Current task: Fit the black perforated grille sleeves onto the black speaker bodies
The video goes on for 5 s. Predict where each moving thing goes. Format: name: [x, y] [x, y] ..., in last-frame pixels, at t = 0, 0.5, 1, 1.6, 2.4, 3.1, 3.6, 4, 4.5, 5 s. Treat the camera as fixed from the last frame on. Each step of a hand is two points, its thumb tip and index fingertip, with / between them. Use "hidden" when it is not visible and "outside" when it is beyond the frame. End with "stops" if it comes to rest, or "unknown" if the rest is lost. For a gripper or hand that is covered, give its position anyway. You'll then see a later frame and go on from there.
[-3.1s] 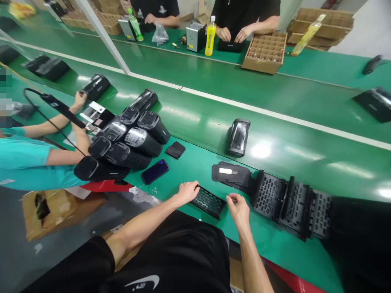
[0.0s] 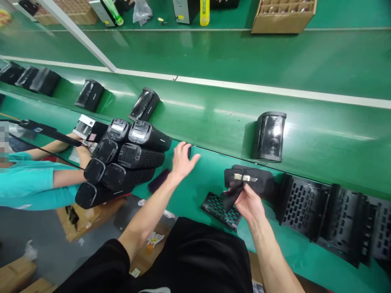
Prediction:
black perforated grille sleeve: [220, 211] [220, 211] [228, 217] [225, 211] [239, 233] [242, 244] [242, 239] [243, 236] [246, 236] [248, 235]
black mesh cloth piece: [232, 195] [222, 207] [231, 216] [227, 212] [240, 242] [246, 256] [246, 250] [246, 246] [250, 245] [251, 242]
left hand: [199, 158]/[195, 150] [224, 191]/[217, 193] [220, 200]/[214, 202] [202, 199]/[212, 193] [222, 210]/[222, 197] [222, 214]/[224, 203] [218, 219]/[227, 202] [219, 222]/[227, 199] [223, 228]/[229, 199] [222, 226]/[230, 198]
right hand: [244, 181]/[238, 180] [232, 202]/[225, 197] [240, 212]/[237, 210] [243, 227]/[242, 217] [261, 241]/[263, 223] [269, 249]/[264, 232] [269, 241]/[263, 226] [270, 238]/[264, 223] [273, 237]/[268, 223] [272, 235]/[269, 226]

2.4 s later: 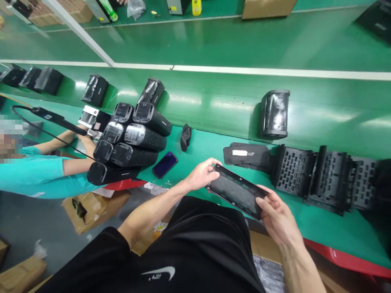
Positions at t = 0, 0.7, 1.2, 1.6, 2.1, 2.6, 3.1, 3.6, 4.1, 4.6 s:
black perforated grille sleeve: [238, 192] [240, 198] [240, 195] [241, 193] [244, 193] [245, 191] [243, 188] [241, 186] [239, 185] [237, 183]
black mesh cloth piece: [238, 192] [240, 198] [240, 195] [240, 193] [243, 193] [244, 192] [243, 189] [240, 187] [239, 186] [237, 184]
left hand: [221, 176]/[221, 167] [221, 176]/[223, 170] [218, 181]/[225, 168] [219, 184]/[225, 166] [223, 187]/[227, 166] [222, 186]/[228, 165] [219, 180]/[226, 164] [218, 176]/[225, 163] [217, 175]/[223, 160] [217, 173]/[221, 159]
right hand: [257, 197]/[259, 185] [264, 200]/[260, 192] [264, 195]/[259, 188] [264, 192]/[260, 185] [267, 192]/[263, 185] [266, 190]/[265, 187] [265, 188]/[265, 188] [262, 186]/[263, 186] [263, 189]/[261, 179] [259, 188]/[259, 179]

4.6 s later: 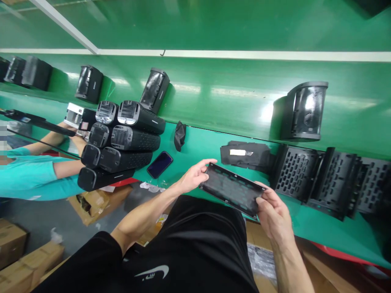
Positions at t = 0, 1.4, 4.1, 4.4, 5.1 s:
black perforated grille sleeve: [232, 190] [233, 187] [212, 144] [207, 152] [210, 151]
black speaker body: hidden hidden [274, 129] [279, 137] [288, 155]
black mesh cloth piece: [232, 190] [233, 187] [212, 144] [207, 152] [210, 151]
left hand: [211, 179]/[217, 162] [210, 178]/[217, 162] [197, 133]/[222, 135] [190, 140]/[218, 138] [195, 141]/[223, 141]
right hand: [255, 196]/[256, 184] [255, 187]/[256, 186] [275, 114]/[278, 102] unknown

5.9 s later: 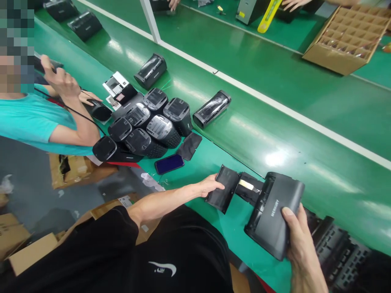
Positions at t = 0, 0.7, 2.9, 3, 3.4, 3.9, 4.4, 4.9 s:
black perforated grille sleeve: [223, 189] [223, 191] [230, 186] [227, 183] [223, 182] [221, 182] [229, 189] [239, 198]
black speaker body: [275, 213] [271, 215] hidden [271, 226] [262, 229] [260, 240] [225, 225] [233, 234]
black mesh cloth piece: [224, 189] [224, 191] [230, 186] [227, 183] [223, 182] [221, 182] [229, 189] [239, 198]
left hand: [224, 190]/[226, 180] [222, 192]/[225, 183] [220, 168]/[239, 182] [216, 166]/[235, 177] [214, 165]/[231, 176] [211, 167]/[230, 175] [217, 171]/[240, 185] [225, 177]/[253, 196]

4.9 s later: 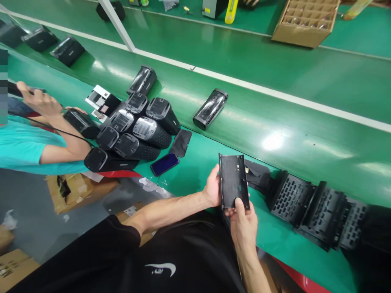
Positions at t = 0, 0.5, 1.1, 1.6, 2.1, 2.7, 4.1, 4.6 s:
black perforated grille sleeve: [233, 181] [233, 182] [230, 181] [225, 181] [227, 182] [229, 185] [231, 184] [245, 207]
black speaker body: [232, 216] [232, 216] [232, 221] [227, 215] [272, 215] [244, 193] [241, 175] [255, 199]
black mesh cloth piece: [233, 181] [233, 182] [230, 181] [225, 181] [227, 182] hidden hidden hidden
left hand: [217, 165]/[246, 176] [216, 165]/[244, 177] [213, 164]/[240, 174] [210, 164]/[236, 175] [214, 164]/[240, 175] [228, 167]/[256, 177] [224, 161]/[238, 162] [225, 178]/[239, 149]
right hand: [237, 196]/[238, 197] [237, 197]/[238, 198] [241, 213]/[244, 210] [225, 215]/[233, 201] [274, 216]/[305, 197] [244, 188]/[276, 167] [238, 201]/[286, 195] [263, 223]/[296, 203]

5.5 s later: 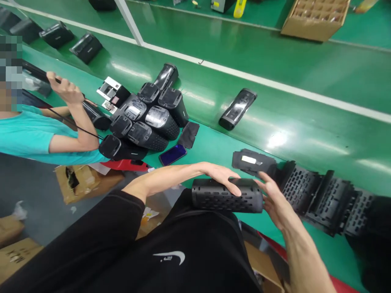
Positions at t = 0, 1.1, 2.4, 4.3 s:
black perforated grille sleeve: [227, 198] [224, 211] [312, 109] [307, 120]
black speaker body: [227, 193] [229, 200] [307, 112] [304, 123]
black mesh cloth piece: [189, 135] [189, 135] [189, 135] [201, 141]
left hand: [239, 194]/[240, 188] [210, 189]/[214, 176] [233, 156]/[230, 157] [200, 142]/[200, 145]
right hand: [264, 183]/[258, 176] [249, 214]/[251, 202] [315, 121]/[304, 126] [228, 180]/[229, 180]

